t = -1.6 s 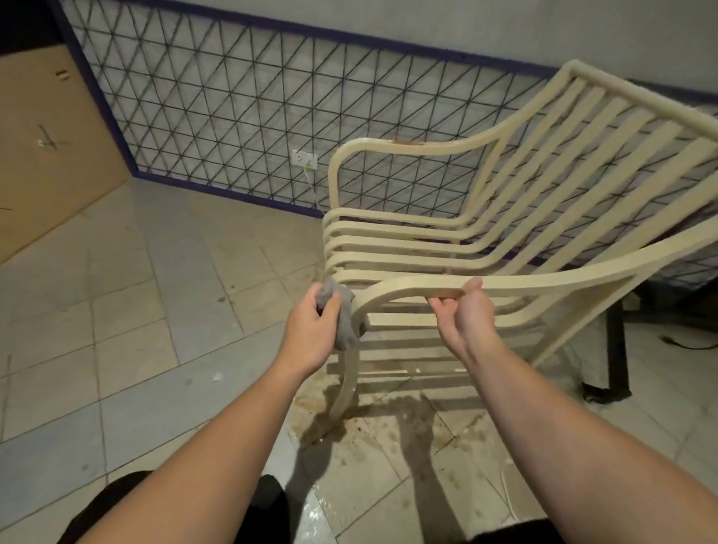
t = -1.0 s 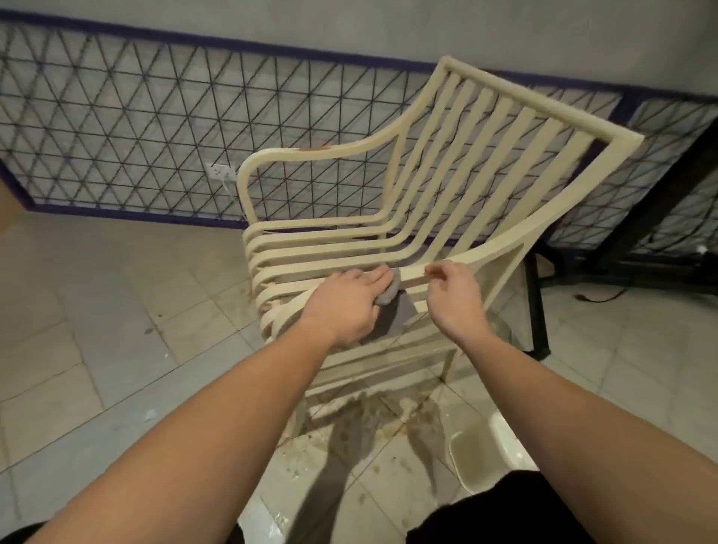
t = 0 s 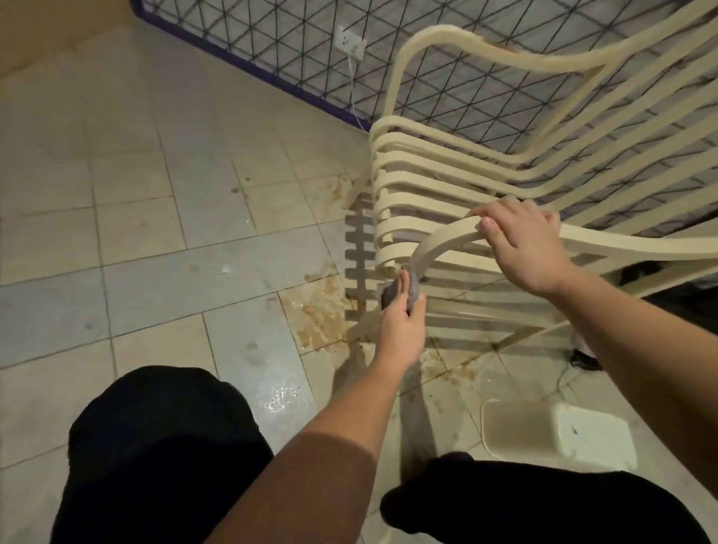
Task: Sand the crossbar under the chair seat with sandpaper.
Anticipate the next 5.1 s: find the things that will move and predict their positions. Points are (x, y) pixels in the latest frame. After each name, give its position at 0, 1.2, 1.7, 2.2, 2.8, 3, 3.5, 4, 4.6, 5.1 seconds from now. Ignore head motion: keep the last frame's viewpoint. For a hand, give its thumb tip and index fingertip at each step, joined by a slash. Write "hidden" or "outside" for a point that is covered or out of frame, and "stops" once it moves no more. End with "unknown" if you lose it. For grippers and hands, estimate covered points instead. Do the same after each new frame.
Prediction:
gray sandpaper: (399, 292) (375, 321) (380, 355) (330, 327) (364, 323) (375, 337) (360, 315) (353, 323) (384, 325) (393, 367)
left hand: (420, 293)/(405, 269) (361, 303)/(373, 314) (376, 351)/(374, 358) (338, 329)/(338, 335) (372, 333)/(377, 332) (378, 346)/(382, 342) (361, 330)/(375, 327) (370, 342)/(370, 333) (366, 318)/(377, 308) (399, 287)/(393, 266)
right hand: (486, 215)/(470, 215) (398, 321)/(396, 314) (380, 340)/(375, 344) (416, 305)/(415, 305) (418, 313)/(414, 304) (417, 307)/(415, 301) (418, 306)/(412, 297) (422, 303)/(414, 295) (438, 299)/(436, 293) (401, 359)/(399, 357)

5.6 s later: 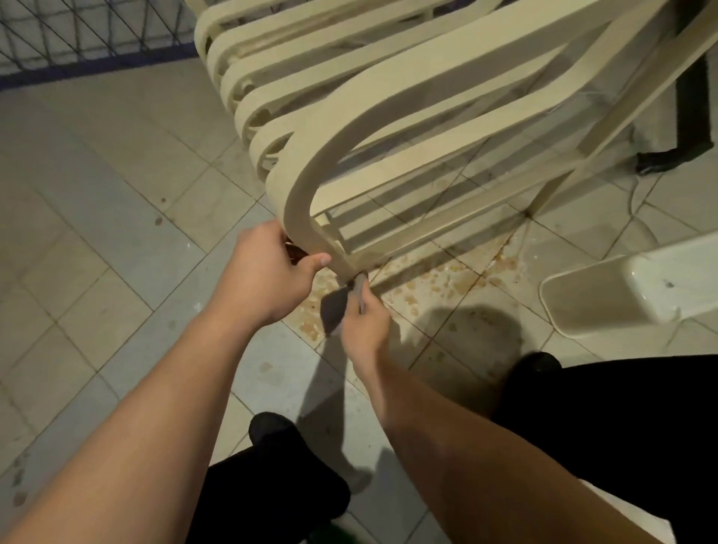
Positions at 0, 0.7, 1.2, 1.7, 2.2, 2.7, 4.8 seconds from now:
gray sandpaper: (339, 306) (362, 289) (342, 295) (351, 244) (358, 274) (362, 276) (296, 286)
left hand: (329, 250)/(318, 240) (327, 247)/(319, 235) (329, 249)/(325, 245) (328, 249)/(319, 248) (324, 259)/(311, 235) (308, 225)/(289, 212) (268, 234)/(264, 260)
right hand: (353, 302)/(360, 286) (355, 294)/(361, 280) (350, 306)/(345, 296) (360, 266)/(346, 256) (366, 284)/(353, 260) (386, 286)/(364, 259) (301, 276)/(295, 266)

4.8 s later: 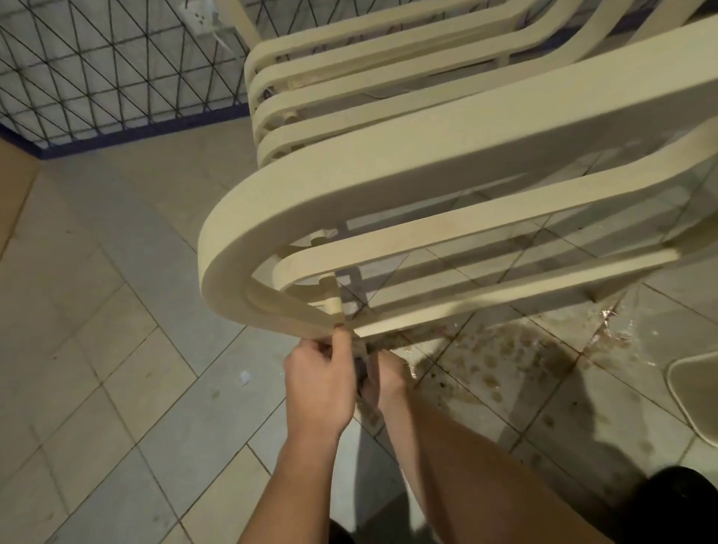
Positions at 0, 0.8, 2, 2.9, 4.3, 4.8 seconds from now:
gray sandpaper: (360, 371) (649, 261) outside (643, 400) (677, 320) (649, 324)
left hand: (341, 328)/(340, 370) (512, 334)/(482, 308) (529, 351)/(495, 285) (471, 327)/(484, 314) (560, 333)/(580, 326) (547, 335)/(574, 331)
right hand: (365, 357)/(360, 347) (655, 299)/(613, 248) outside (654, 391)/(636, 393) (649, 344)/(682, 304) (647, 354)/(660, 319)

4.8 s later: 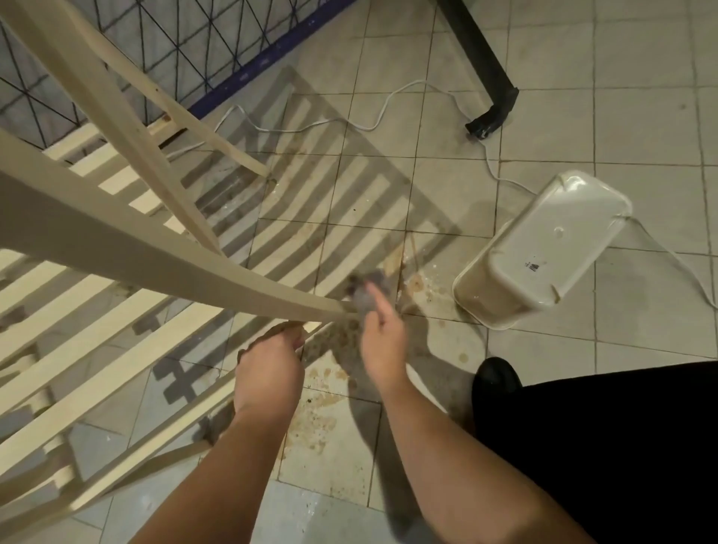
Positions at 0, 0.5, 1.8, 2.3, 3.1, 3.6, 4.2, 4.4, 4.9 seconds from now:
gray sandpaper: (369, 293) (388, 301) (362, 300) (396, 291) (380, 310) (329, 298) (219, 234) (249, 272) (140, 146)
left hand: (279, 357)/(305, 337) (274, 363)/(303, 341) (279, 363)/(306, 340) (280, 362)/(306, 336) (277, 359)/(303, 339) (305, 345)/(305, 343) (243, 362)/(236, 337) (199, 359)/(186, 327) unknown
right hand: (377, 316)/(375, 284) (396, 292)/(393, 289) (362, 303)/(355, 301) (408, 289)/(404, 293) (383, 313)/(383, 314) (324, 312)/(327, 293) (242, 255)/(230, 235) (254, 268)/(240, 267) outside/(160, 19)

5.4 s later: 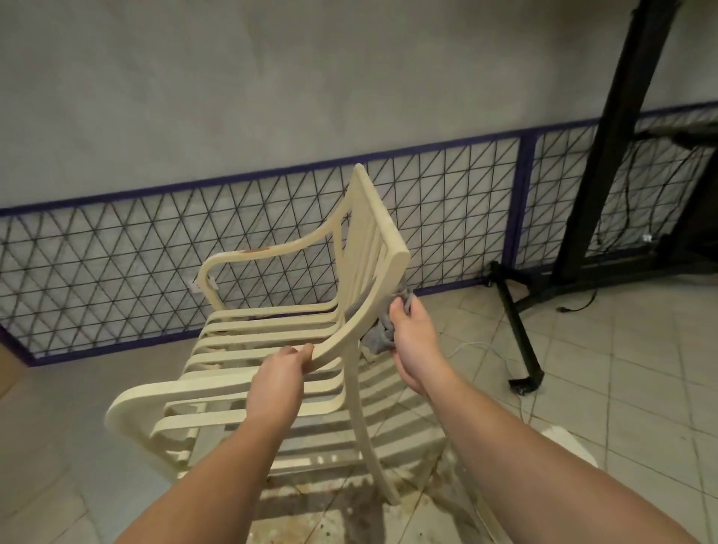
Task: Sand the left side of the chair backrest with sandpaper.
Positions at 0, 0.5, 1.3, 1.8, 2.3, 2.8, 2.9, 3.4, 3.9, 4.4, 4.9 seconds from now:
gray sandpaper: (385, 322) (219, 359) (261, 269) (210, 287) (152, 302) (161, 263) (164, 279) (206, 228) (249, 192) (275, 215) (265, 222)
cream slatted armchair: (314, 337) (245, 346) (226, 359) (217, 359) (184, 362) (200, 349) (198, 353) (197, 294) (197, 282) (187, 265) (199, 256)
left hand: (290, 373)/(308, 358) (165, 410)/(190, 399) (204, 343)/(189, 357) (170, 343)/(171, 325) (119, 325)/(110, 322) (153, 290)/(157, 300) (152, 290)/(158, 299) (170, 282)/(170, 290) (176, 284)/(178, 290) (204, 251)/(207, 260) (244, 219)/(247, 230)
right hand: (392, 299)/(381, 289) (217, 344)/(203, 337) (277, 268)/(252, 258) (228, 294)/(201, 278) (182, 322)/(132, 289) (189, 274)/(147, 245) (194, 297)/(153, 269) (230, 239)/(196, 216) (269, 202)/(247, 176) (298, 226)/(272, 207) (276, 229)/(252, 217)

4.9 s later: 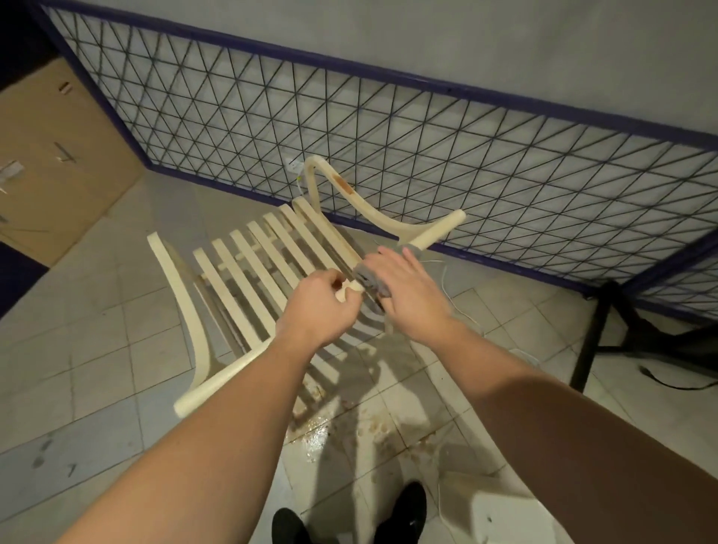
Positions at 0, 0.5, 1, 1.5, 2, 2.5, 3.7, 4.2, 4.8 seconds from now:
gray sandpaper: (376, 273) (410, 255) (451, 223) (441, 239) (332, 330) (381, 242) (377, 354) (362, 389) (294, 359)
cream slatted armchair: (297, 275) (320, 268) (333, 265) (334, 259) (302, 285) (272, 299) (315, 325) (345, 337) (321, 308)
left hand: (354, 287)/(353, 286) (356, 293)/(360, 286) (359, 294)/(361, 285) (327, 273)/(350, 264) (308, 277)/(335, 269) (283, 359)/(282, 335) (237, 369)/(260, 354) (234, 337)/(241, 331) (191, 305)/(190, 298)
right hand: (384, 290)/(365, 259) (410, 269)/(391, 249) (433, 235)/(429, 215) (449, 231)/(438, 244) (327, 317)/(336, 336) (374, 256)/(364, 234) (404, 360)/(388, 357) (394, 403)/(365, 371) (296, 361)/(287, 357)

